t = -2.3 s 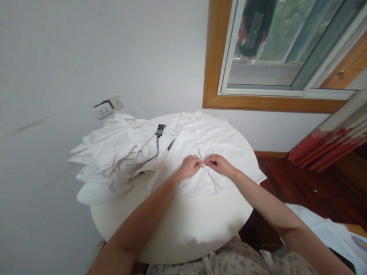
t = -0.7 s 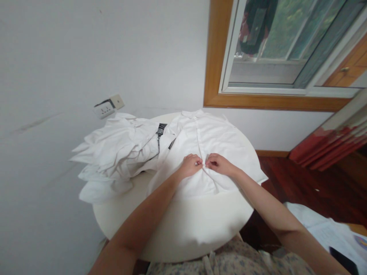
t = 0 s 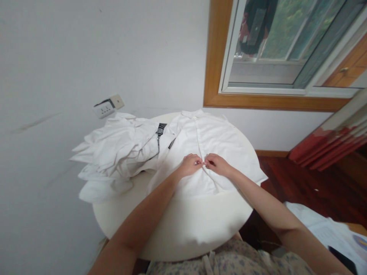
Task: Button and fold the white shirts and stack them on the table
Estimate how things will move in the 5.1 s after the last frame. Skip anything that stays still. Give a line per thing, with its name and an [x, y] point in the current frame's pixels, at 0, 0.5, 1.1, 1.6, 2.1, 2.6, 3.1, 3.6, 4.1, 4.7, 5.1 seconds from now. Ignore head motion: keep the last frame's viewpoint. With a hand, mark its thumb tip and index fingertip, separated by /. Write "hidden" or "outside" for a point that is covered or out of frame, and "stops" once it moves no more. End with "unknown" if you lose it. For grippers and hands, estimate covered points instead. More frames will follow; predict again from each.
white button-up shirt: [205, 156] [205, 156] [205, 156] [205, 155] [205, 158] [206, 171] [208, 184] [208, 189] [206, 193] stops
left hand: [202, 164]/[201, 165] [201, 163]/[201, 165] [201, 164]/[201, 165] [201, 165]/[201, 165] [199, 159]/[200, 151] [206, 182]/[203, 167] [204, 193]/[202, 179] [199, 160]/[196, 151] [201, 168]/[196, 160] [197, 150]/[197, 143] [197, 150]/[196, 144]
right hand: [207, 164]/[209, 167] [205, 162]/[206, 166] [206, 164]/[206, 164] [208, 163]/[207, 162] [210, 189]/[208, 164] [218, 194]/[211, 177] [205, 164]/[205, 153] [208, 172]/[208, 159] [210, 155]/[207, 153] [203, 151]/[203, 144] [203, 151]/[203, 144]

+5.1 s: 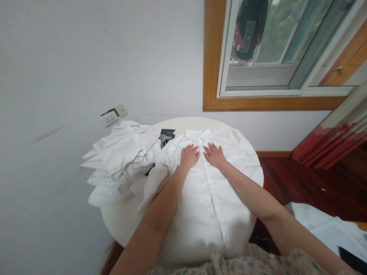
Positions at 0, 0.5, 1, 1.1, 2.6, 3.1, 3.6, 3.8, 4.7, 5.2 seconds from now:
left hand: [198, 152]/[198, 147] [198, 152]/[198, 147] [199, 152]/[198, 145] [198, 152]/[197, 145] [162, 137]/[160, 140] unknown
right hand: [205, 153]/[205, 147] [203, 145]/[202, 144] [203, 146]/[200, 142] [204, 147]/[201, 143] [204, 151]/[201, 146] [184, 171]/[180, 163] [203, 158]/[198, 151] [200, 162]/[194, 156] [196, 174]/[194, 173] [240, 158]/[238, 158]

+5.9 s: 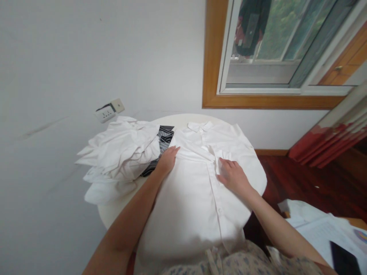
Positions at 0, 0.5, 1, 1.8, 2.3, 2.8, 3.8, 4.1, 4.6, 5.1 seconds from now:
left hand: [173, 156]/[180, 148] [173, 156]/[180, 148] [174, 155]/[179, 149] [173, 156]/[178, 149] [164, 152]/[169, 141] [171, 155]/[177, 146] [177, 133]/[180, 134] [169, 122]/[168, 123] [172, 128]/[174, 126] [183, 146]/[182, 139]
right hand: [218, 175]/[219, 160] [237, 155]/[233, 146] [246, 148]/[240, 145] [241, 152]/[239, 152] [234, 159]/[239, 164] [246, 163]/[241, 161] [241, 172]/[238, 169] [240, 173]/[237, 169] [242, 169]/[237, 168] [242, 168]/[239, 168]

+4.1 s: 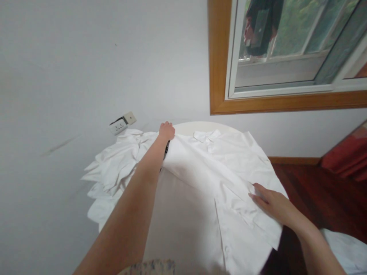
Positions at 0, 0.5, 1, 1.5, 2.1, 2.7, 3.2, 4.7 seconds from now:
white button-up shirt: [212, 202] [211, 204] [211, 209] [212, 209] [210, 212] [210, 212] [210, 212] [212, 204]
left hand: [174, 134]/[174, 134] [176, 140]/[178, 137] [187, 158]/[186, 150] [200, 167]/[197, 157] [220, 186]/[217, 168] [229, 192]/[227, 175] [187, 164]/[185, 155] [199, 165]/[198, 158]
right hand: [253, 196]/[250, 188] [255, 191]/[249, 188] [256, 190]/[252, 188] [259, 184]/[261, 188] [257, 186]/[259, 188] [261, 186]/[254, 178] [235, 197]/[231, 184] [260, 145]/[261, 150]

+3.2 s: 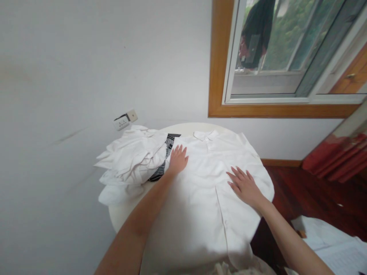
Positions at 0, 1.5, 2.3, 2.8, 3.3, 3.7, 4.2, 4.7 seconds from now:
white button-up shirt: [210, 196] [209, 195] [209, 196] [210, 197] [207, 197] [207, 195] [205, 197] [202, 196]
left hand: [189, 157]/[187, 150] [200, 158]/[199, 152] unknown
right hand: [231, 183]/[227, 174] [251, 143]/[253, 148] [243, 144]/[249, 142] [252, 142]/[253, 143] [211, 193]/[205, 192] [236, 159]/[242, 153] [242, 153]/[241, 151] [203, 200]/[201, 204]

